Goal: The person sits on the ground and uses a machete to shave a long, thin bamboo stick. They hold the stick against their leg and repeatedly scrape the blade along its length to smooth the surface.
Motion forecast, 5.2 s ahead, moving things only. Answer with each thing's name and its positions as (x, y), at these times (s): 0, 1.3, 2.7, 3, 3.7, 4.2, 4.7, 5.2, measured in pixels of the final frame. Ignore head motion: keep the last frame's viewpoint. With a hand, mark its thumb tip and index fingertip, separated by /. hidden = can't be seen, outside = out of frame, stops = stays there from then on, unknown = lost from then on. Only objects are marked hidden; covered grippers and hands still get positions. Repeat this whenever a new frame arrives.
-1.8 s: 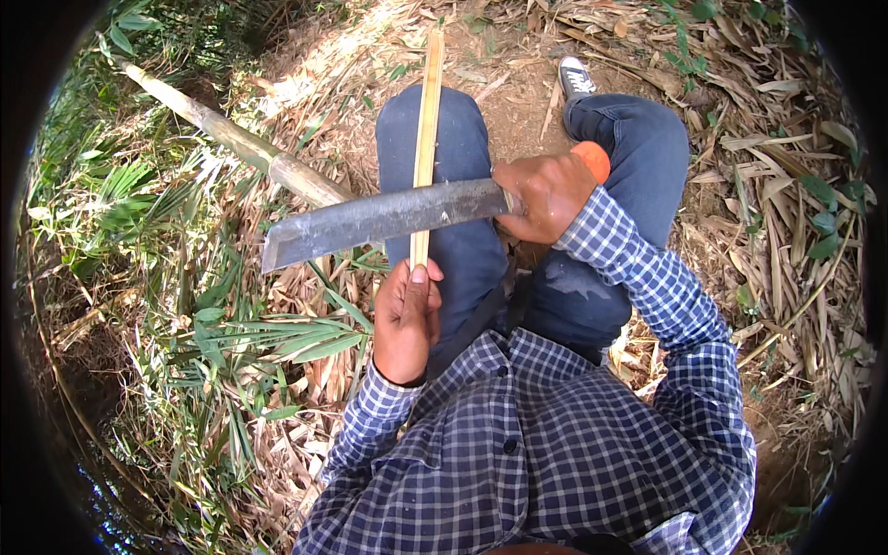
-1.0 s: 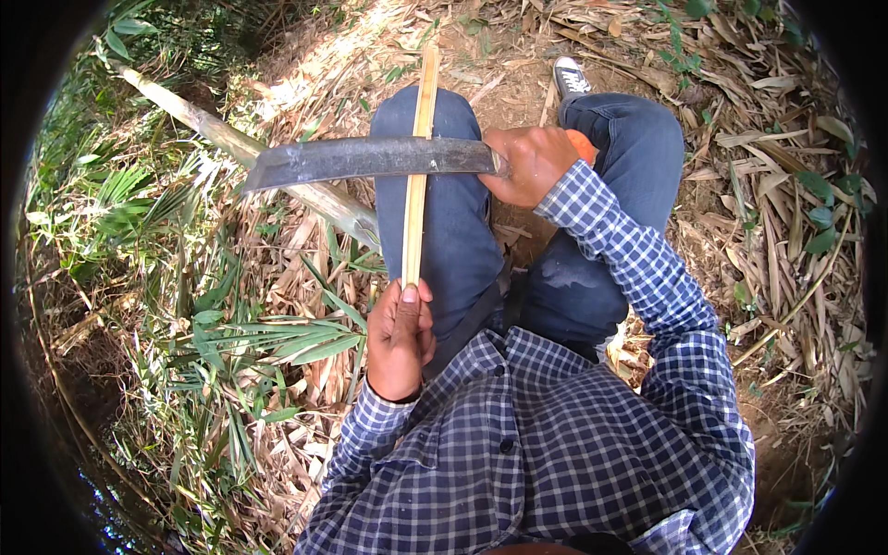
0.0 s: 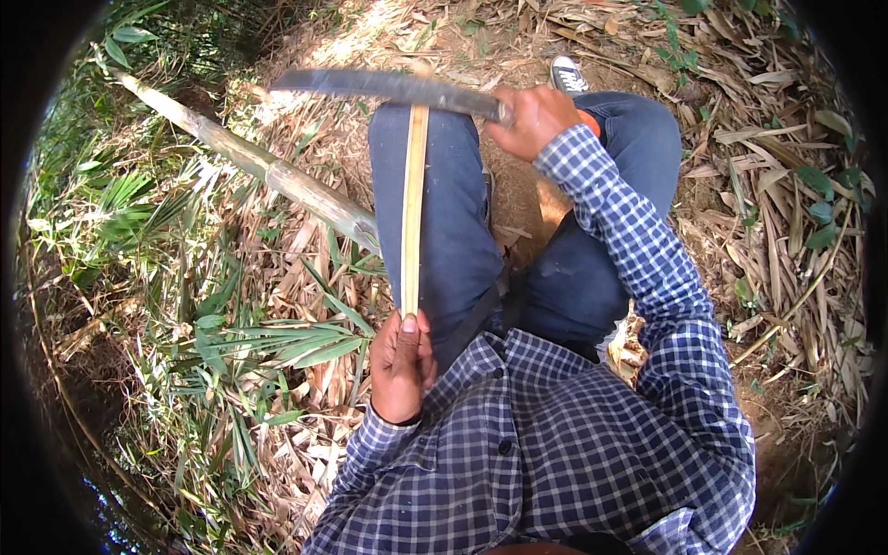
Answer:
machete with orange handle: (430, 94) (427, 153) (425, 160) (433, 118) (442, 111) (429, 167) (417, 179) (427, 110)
thin flat bamboo stick: (412, 198) (411, 195) (409, 192) (408, 192) (409, 162) (413, 163) (412, 174) (412, 185)
left hand: (407, 317)/(426, 329) (401, 307)/(422, 322) (393, 305)/(402, 325) (393, 308)/(402, 327) (386, 270)/(415, 278) (405, 270)/(419, 280) unknown
right hand: (492, 125)/(497, 110) (499, 173)/(508, 157) (503, 174)/(510, 157) (504, 145)/(512, 131) (510, 174)/(519, 163) (506, 200)/(518, 179) (498, 183)/(504, 165) (498, 145)/(507, 129)

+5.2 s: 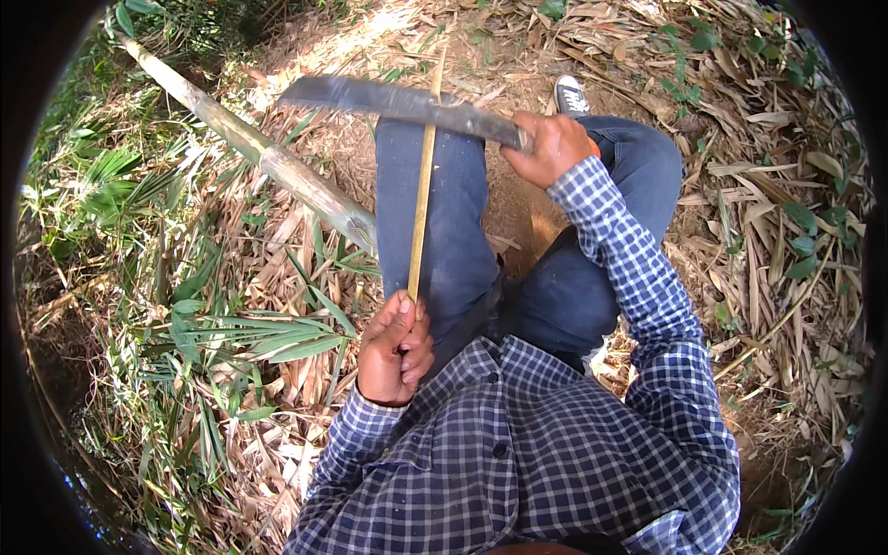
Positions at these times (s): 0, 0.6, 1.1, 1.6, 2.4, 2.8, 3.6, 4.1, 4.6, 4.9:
machete with orange handle: (441, 112) (502, 62) (483, 103) (449, 148) (433, 195) (434, 172) (435, 176) (473, 74) (432, 226) (434, 219)
thin flat bamboo stick: (423, 185) (421, 182) (416, 159) (401, 137) (428, 137) (426, 142) (422, 163) (422, 167) (419, 153) (423, 163)
left hand: (403, 295)/(419, 308) (405, 292)/(422, 295) (406, 255)/(420, 233) (392, 232)/(418, 218) (412, 228)/(433, 244) (410, 237)/(428, 251) (403, 266)/(421, 281) (402, 273)/(420, 285) (404, 256)/(423, 264) (408, 267)/(423, 278)
right hand: (507, 156)/(517, 141) (525, 126)/(536, 127) (509, 209)/(512, 199) (499, 223)/(511, 210) (503, 224)/(520, 204) (502, 204)/(521, 188) (515, 186)/(526, 172) (526, 127)/(538, 117) (505, 230)/(513, 206) (509, 221)/(515, 195)

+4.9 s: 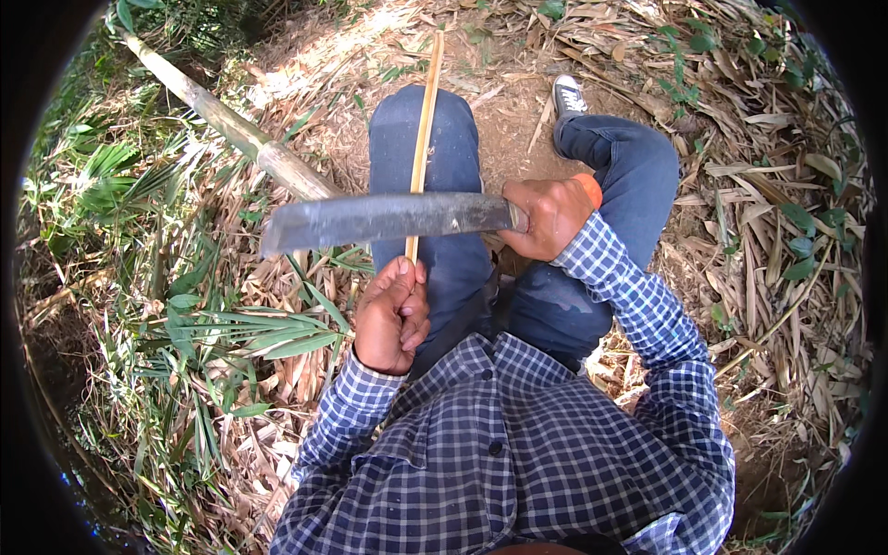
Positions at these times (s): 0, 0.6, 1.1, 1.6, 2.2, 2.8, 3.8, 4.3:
machete with orange handle: (430, 214) (451, 132) (463, 98) (436, 216) (439, 174) (451, 114) (430, 205) (448, 143)
thin flat bamboo stick: (420, 157) (422, 165) (419, 173) (422, 170) (418, 174) (418, 178) (418, 164) (415, 173)
left hand: (403, 262)/(418, 272) (404, 273)/(418, 288) (401, 281)/(416, 296) (404, 274)/(419, 288) (400, 280)/(414, 294) (402, 285)/(414, 301) (399, 267)/(420, 269) (397, 279)/(414, 285)
right hand: (506, 217)/(512, 192) (518, 171)/(527, 154) (525, 136)/(535, 120) (506, 216)/(513, 193) (512, 190)/(523, 174) (516, 153)/(526, 139) (501, 215)/(506, 193) (517, 170)/(526, 154)

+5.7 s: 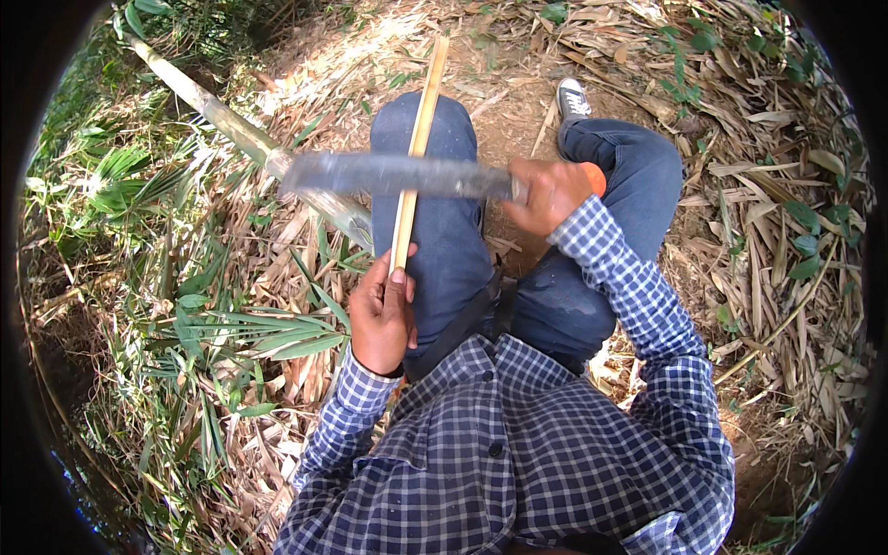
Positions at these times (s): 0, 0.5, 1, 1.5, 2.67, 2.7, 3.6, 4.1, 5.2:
machete with orange handle: (441, 178) (439, 137) (430, 165) (452, 85) (444, 134) (447, 117) (430, 159) (431, 149) (419, 188)
thin flat bamboo stick: (413, 168) (402, 172) (408, 182) (413, 182) (410, 187) (410, 185) (414, 188) (427, 188) (417, 189)
left hand: (398, 267)/(410, 246) (388, 276)/(402, 261) (391, 286)/(406, 273) (396, 288)/(410, 274) (401, 294)/(415, 279) (401, 293)/(415, 279) (413, 299)/(428, 285) (431, 295)/(443, 282) (425, 258)/(438, 270)
right hand: (510, 199)/(519, 182) (503, 174)/(511, 155) (499, 174)/(506, 155) (500, 133)/(515, 117) (499, 178)/(512, 159) (498, 176)/(512, 158) (490, 187)/(504, 165) (492, 197)/(505, 174) (481, 210)/(491, 189)

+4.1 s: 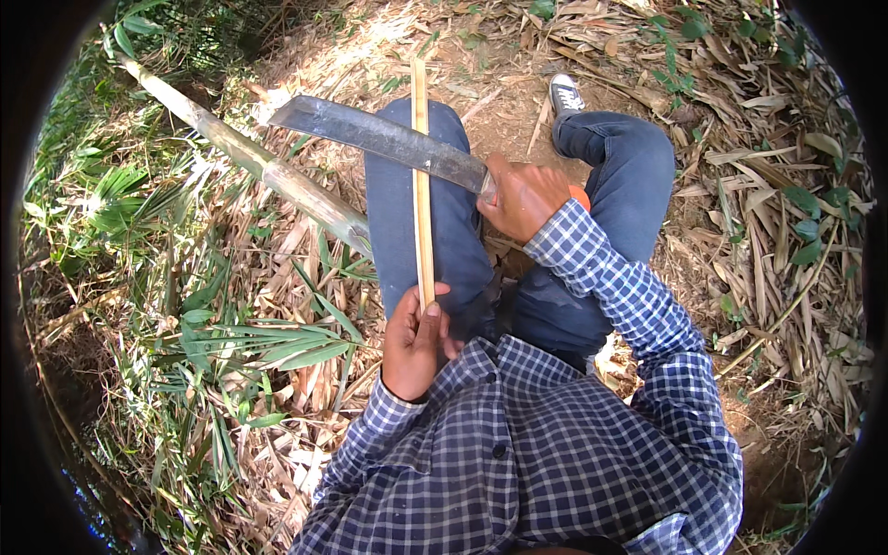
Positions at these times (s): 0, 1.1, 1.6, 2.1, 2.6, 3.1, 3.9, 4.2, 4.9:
machete with orange handle: (423, 153) (413, 193) (421, 162) (421, 158) (403, 192) (404, 178) (405, 217) (407, 204) (410, 174)
thin flat bamboo stick: (420, 193) (410, 194) (416, 201) (416, 209) stops
left hand: (429, 300)/(442, 286) (422, 263)/(436, 275) (426, 271)/(440, 282) (426, 285)/(439, 298) (425, 282)/(439, 295) (425, 279)/(439, 292) (431, 284)/(444, 298) stops
right hand: (486, 197)/(499, 174) (476, 212)/(485, 189) (482, 195)/(490, 172) (483, 193)/(489, 169) (469, 216)/(477, 193) (471, 206)/(480, 185) (474, 217)/(480, 196) (478, 208)/(481, 184) (475, 190)/(484, 168)

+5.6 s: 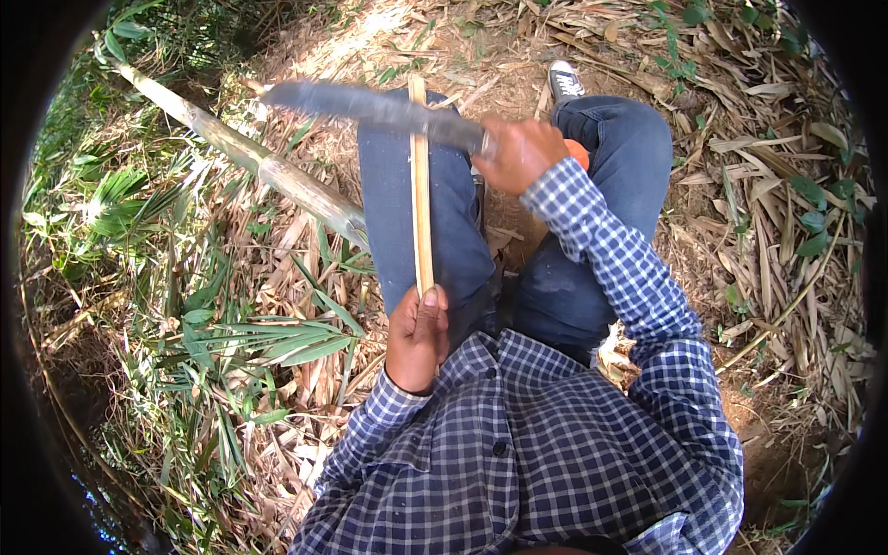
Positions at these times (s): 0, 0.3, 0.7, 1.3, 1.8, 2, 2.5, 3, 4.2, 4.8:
machete with orange handle: (423, 121) (421, 137) (416, 179) (410, 144) (411, 173) (421, 140) (426, 141) (426, 114) (427, 120) (429, 130)
thin flat bamboo stick: (420, 212) (423, 216) (422, 209) (413, 211) (413, 219) (417, 218) (416, 219) (421, 212) (420, 212) (403, 207)
left hand: (431, 290)/(444, 304) (432, 294)/(445, 308) (429, 287)/(444, 300) (425, 289)/(439, 302) (426, 299)/(439, 311) (428, 299)/(440, 312) (425, 297)/(438, 309) (428, 288)/(442, 302) (428, 290)/(441, 303) (413, 287)/(425, 296)
right hand: (478, 163)/(485, 146) (483, 158)/(490, 136) (486, 203)/(493, 180) (470, 179)/(476, 160) (479, 184)/(482, 163) (480, 170)/(486, 147) (491, 169)/(493, 148) (483, 153)/(488, 141) (481, 157)/(485, 133) (492, 176)/(502, 155)

